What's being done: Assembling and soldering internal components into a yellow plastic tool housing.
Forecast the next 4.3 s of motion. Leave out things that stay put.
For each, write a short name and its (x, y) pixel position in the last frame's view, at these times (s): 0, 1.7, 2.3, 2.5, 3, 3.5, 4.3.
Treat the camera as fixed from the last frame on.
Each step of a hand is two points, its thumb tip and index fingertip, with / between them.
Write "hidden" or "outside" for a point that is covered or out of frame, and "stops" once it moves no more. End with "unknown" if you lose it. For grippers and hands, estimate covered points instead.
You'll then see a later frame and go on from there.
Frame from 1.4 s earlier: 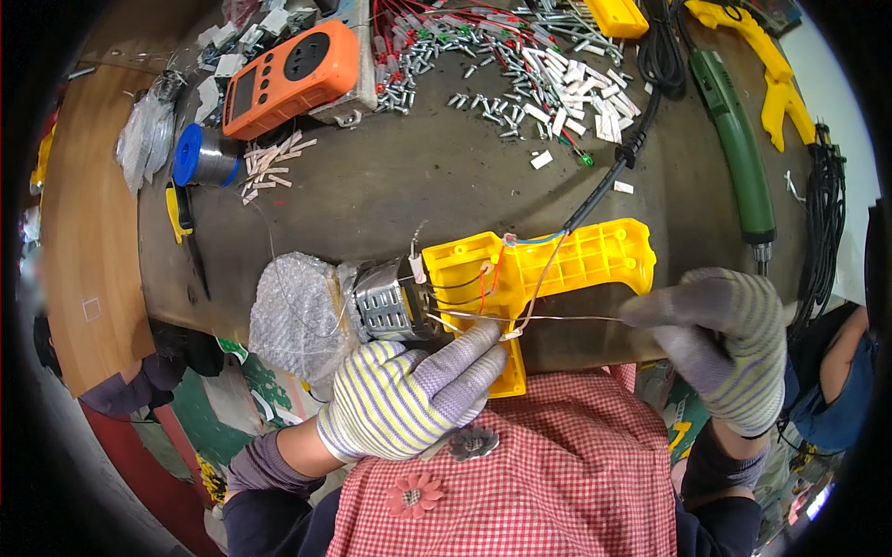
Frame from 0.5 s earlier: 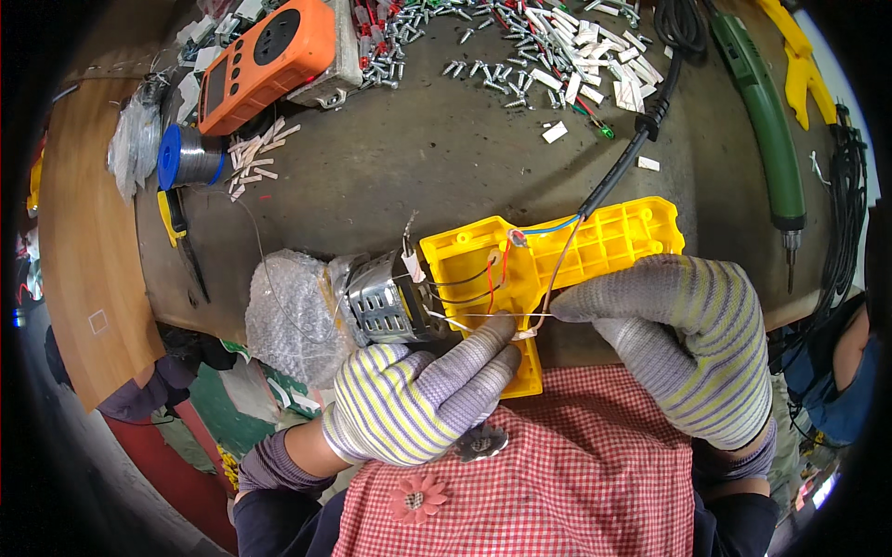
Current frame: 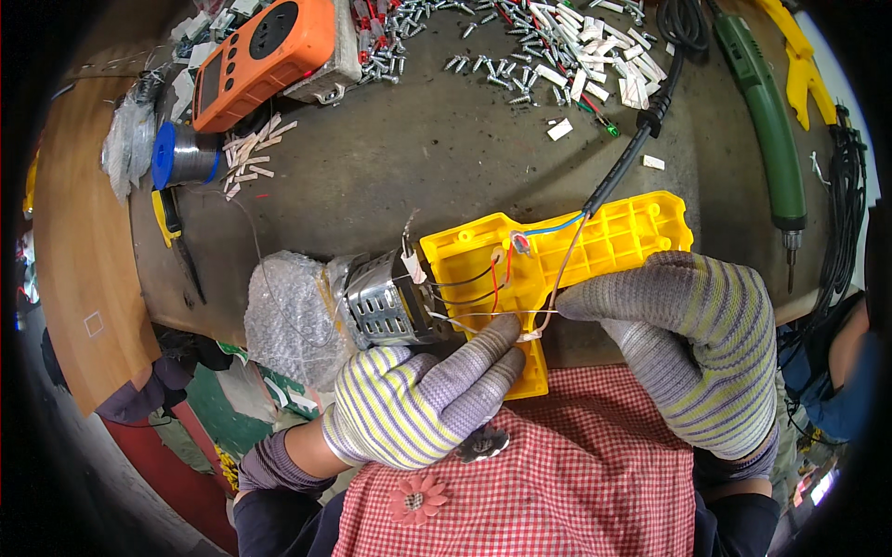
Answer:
yellow tool housing with bubble-wrapped heating head: (470, 266) (448, 256) (463, 269) (460, 267) (460, 261) (451, 255) (451, 255)
small metal thermostat switch: hidden hidden (545, 383) (540, 386) (549, 389) (522, 365) (508, 311)
left hand: (480, 393)/(506, 358) (458, 312)/(412, 215) (495, 370)/(523, 345) (495, 368)/(526, 350) (499, 361)/(527, 349) (503, 364)/(521, 347) (509, 372)/(513, 329)
right hand: (613, 323)/(596, 301) (496, 312)/(497, 281) (564, 404)/(577, 361) (547, 408)/(575, 336) (568, 404)/(593, 342) (557, 364)/(516, 354) (531, 361)/(525, 346)

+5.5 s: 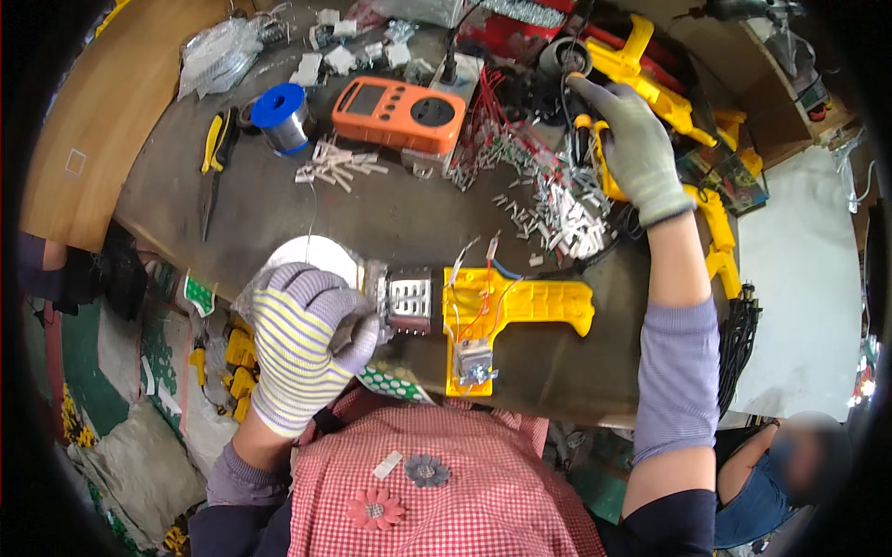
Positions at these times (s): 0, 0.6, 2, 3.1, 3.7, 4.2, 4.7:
black and orange soldering iron: (578, 106) (618, 261) (572, 249) (570, 257) (573, 265) (587, 279) (615, 297)
strand of solder wire: (311, 234) (336, 238) (309, 239) (303, 230) stops
left hand: (367, 318)/(363, 299) (422, 333)/(432, 305) (403, 337)/(415, 319) (442, 296)/(464, 277) (436, 322)/(441, 303) (424, 335)/(436, 324) (425, 335)/(439, 324)
right hand: (609, 124)/(577, 84) (682, 204)/(650, 205) (610, 207)/(579, 217) (615, 214)/(583, 223) (629, 219)/(593, 223) (647, 238)/(613, 230) (678, 268)/(652, 250)

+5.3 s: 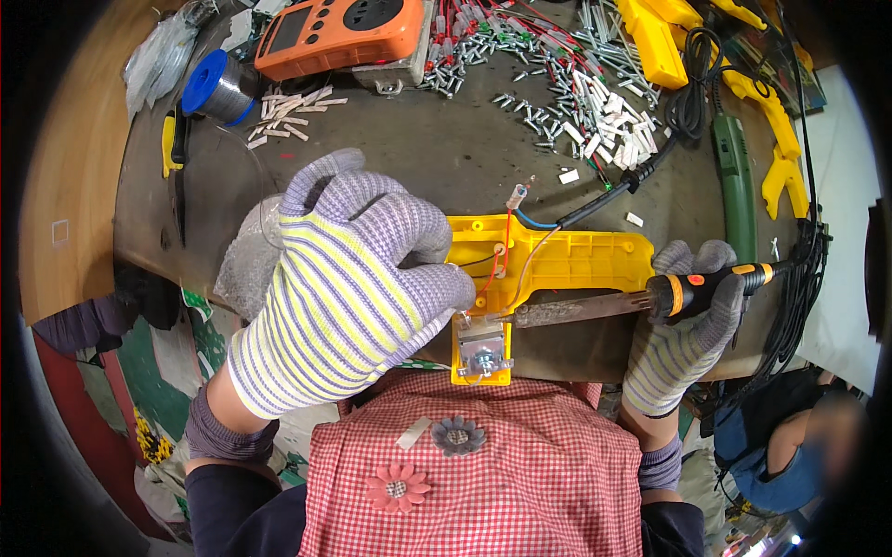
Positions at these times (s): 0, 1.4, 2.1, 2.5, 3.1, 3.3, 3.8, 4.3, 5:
black and orange soldering iron: (672, 295) (664, 280) (665, 278) (670, 277) (664, 275) (664, 273) stops
strand of solder wire: (265, 202) (265, 202) (265, 202) (265, 202) (273, 214) (277, 219) (289, 212) (268, 207) (268, 207)
left hand: (425, 314)/(441, 301) (433, 310)/(449, 296) (429, 311)/(453, 295) (426, 303)/(411, 229) (359, 313)/(372, 286) (421, 330)/(440, 296) (440, 331)/(464, 300) (411, 209)/(441, 155) (470, 287)/(499, 257)
right hand: (743, 272)/(702, 256) (735, 254)/(690, 241) (732, 255)/(689, 240) (731, 252)/(694, 242) (723, 253)/(689, 239) (723, 247)/(689, 238) (723, 246)/(689, 233) (715, 248)/(680, 227) (717, 246)/(686, 230)

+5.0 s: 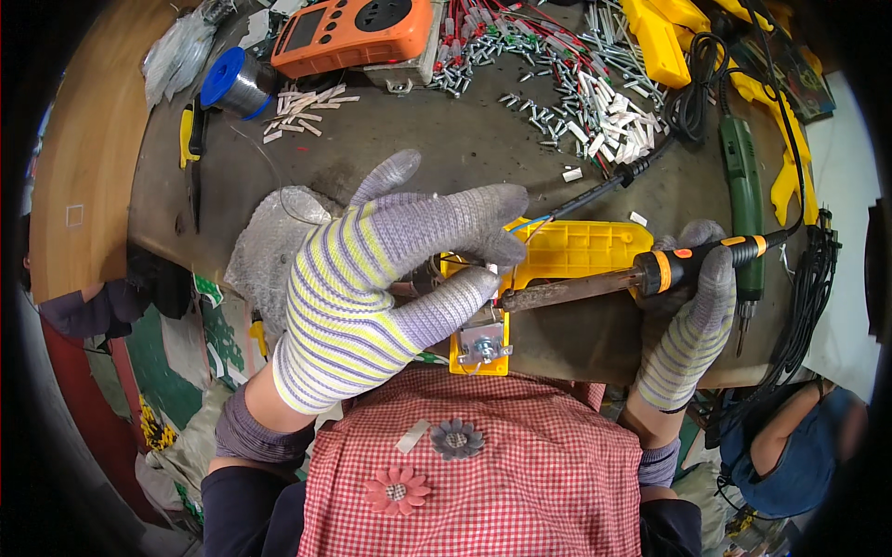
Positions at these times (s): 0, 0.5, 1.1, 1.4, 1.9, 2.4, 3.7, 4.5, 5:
yellow tool housing with bubble-wrapped heating head: (538, 253) (538, 253) (538, 253) (538, 253) (538, 253) (538, 253) (538, 253) (476, 247) (475, 243)
small metal thermostat switch: (481, 344) (481, 344) (481, 344) (481, 344) (481, 344) (481, 344) (481, 344) (499, 330) (497, 328)
black and orange soldering iron: (661, 270) (662, 274) (666, 280) (665, 284) (674, 287) (788, 124) outside stops
left hand: (471, 280)/(499, 250) (472, 280)/(495, 227) (475, 283)/(502, 210) (475, 287)/(512, 206) (470, 285)/(514, 200) (485, 304)/(522, 227) (492, 302)/(519, 216) (478, 373)/(507, 357) (479, 367)/(509, 346)
right hand: (720, 248)/(691, 233) (727, 251)/(696, 237) (723, 265)/(698, 247) (719, 275)/(703, 245) (723, 282)/(708, 253) (810, 182)/(808, 143) (513, 314)/(509, 222) (517, 309)/(498, 280) (514, 306)/(510, 288)

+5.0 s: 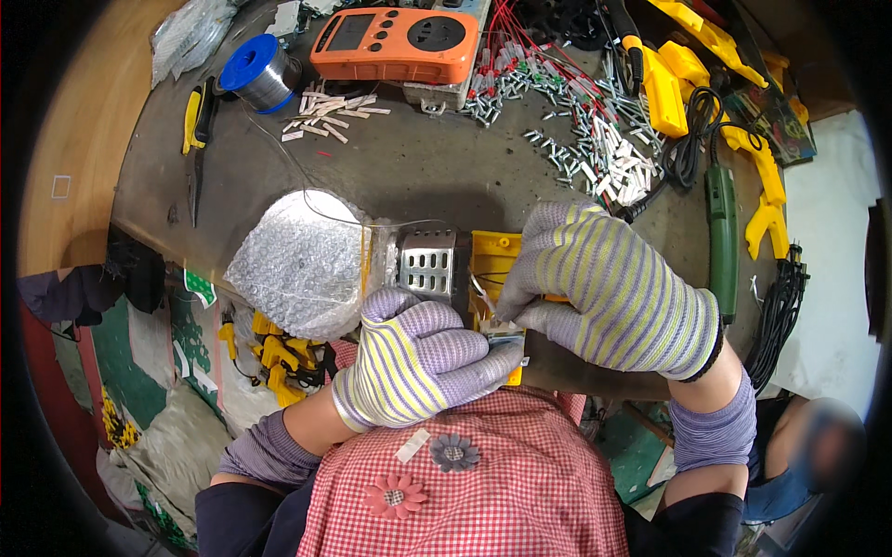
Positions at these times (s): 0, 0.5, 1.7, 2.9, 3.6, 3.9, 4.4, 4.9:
yellow tool housing with bubble-wrapped heating head: (486, 265) (495, 267) (522, 269) (478, 264) (483, 260) (499, 263) (507, 267) (484, 250)
bundled black power cord with plug: (690, 139) (690, 139) (690, 139) (684, 149) (743, 121) (721, 102) (669, 67) (610, 61)
left hand: (483, 381)/(516, 361) (455, 361)/(455, 318) (469, 312)/(477, 290) (467, 373)/(491, 366) (484, 366)/(506, 348) (490, 370)/(515, 349) (496, 379)/(519, 356) (476, 365)/(479, 338)
right hand: (526, 324)/(522, 307) (514, 403)/(518, 365) (488, 379)/(483, 367) (711, 109)/(715, 97) (773, 41)/(787, 30) outside (456, 20)/(462, 15) (395, 39)/(393, 27)

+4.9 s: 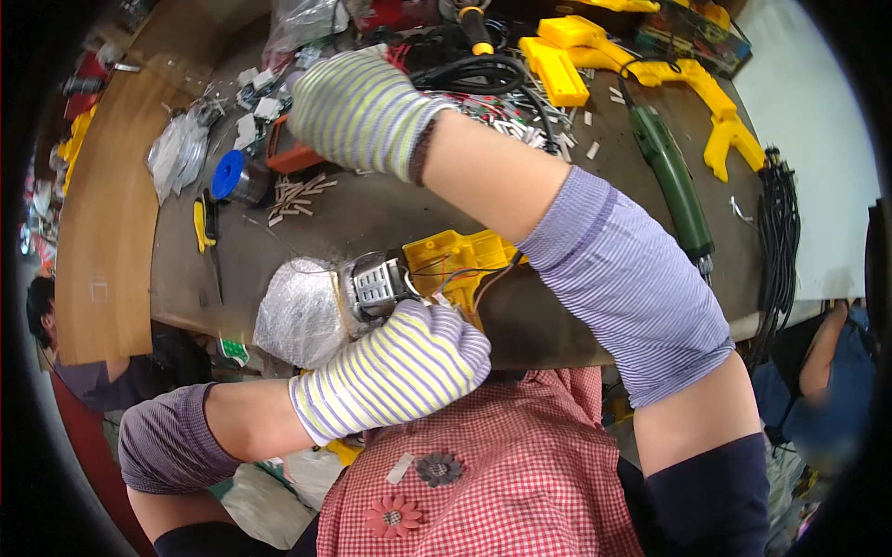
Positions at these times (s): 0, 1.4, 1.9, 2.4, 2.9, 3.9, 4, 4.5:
bundled black power cord with plug: (474, 72) (473, 80) (420, 48) stops
green sheet of round stickers: hidden hidden hidden hidden (430, 365) (412, 367) (412, 366) (388, 389)
left hand: (453, 363)/(449, 339) (437, 361)/(445, 339) (462, 353)/(462, 335) (427, 381)/(417, 362) (412, 387)/(405, 363) (439, 389)/(438, 365) (440, 389)/(438, 364) (395, 364)/(384, 304)
right hand: (317, 130)/(316, 120) (300, 145)/(314, 118) (322, 112)/(312, 106) (509, 362)/(503, 339) (482, 340)/(486, 326) (443, 386)/(455, 382) (442, 381)/(454, 379) (519, 301)/(534, 303)

